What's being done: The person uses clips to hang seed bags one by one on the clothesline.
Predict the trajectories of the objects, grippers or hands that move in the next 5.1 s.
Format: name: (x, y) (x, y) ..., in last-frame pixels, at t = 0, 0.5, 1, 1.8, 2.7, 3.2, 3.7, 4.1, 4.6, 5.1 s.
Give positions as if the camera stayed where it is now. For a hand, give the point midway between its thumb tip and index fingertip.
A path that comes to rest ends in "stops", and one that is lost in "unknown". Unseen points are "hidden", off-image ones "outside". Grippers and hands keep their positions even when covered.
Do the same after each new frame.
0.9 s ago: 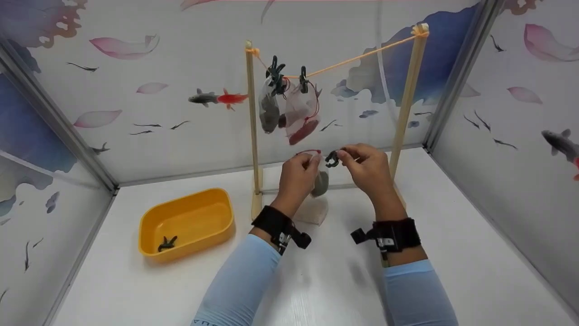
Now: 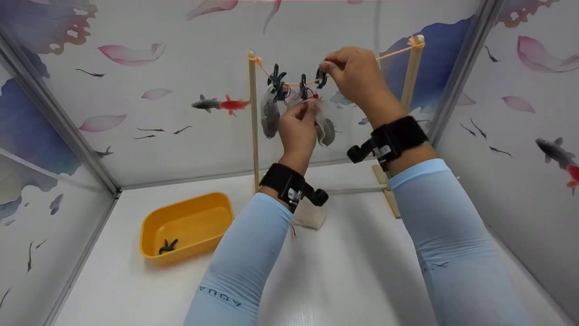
dark plastic clip: (321, 77) (320, 92) (320, 97) stops
dark plastic clip: (168, 246) (168, 246) (168, 246) (168, 246) hidden hidden hidden (205, 190) (266, 191) (273, 189)
left hand: (320, 106) (321, 103) (321, 108) (276, 169) (186, 233) (179, 240) (183, 224) (220, 186) (275, 191) (280, 193)
right hand: (326, 67) (323, 80) (320, 87) (340, 124) (267, 206) (256, 228) (261, 221) (276, 200) (278, 192) (283, 189)

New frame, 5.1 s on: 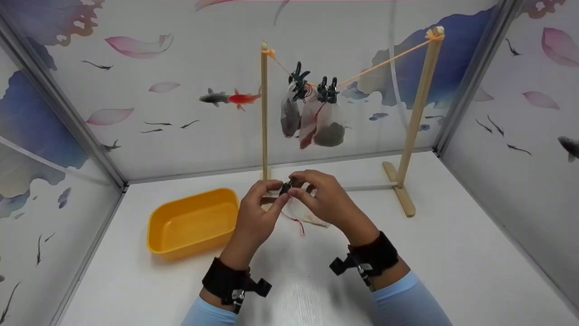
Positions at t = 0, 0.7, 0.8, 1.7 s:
dark plastic clip: (287, 187) (310, 177) (310, 177) (306, 174)
mesh bag of beige seeds: (312, 217) (312, 217) (316, 211) (274, 178)
left hand: (291, 190) (297, 208) (300, 208) (284, 167)
right hand: (293, 186) (316, 172) stops

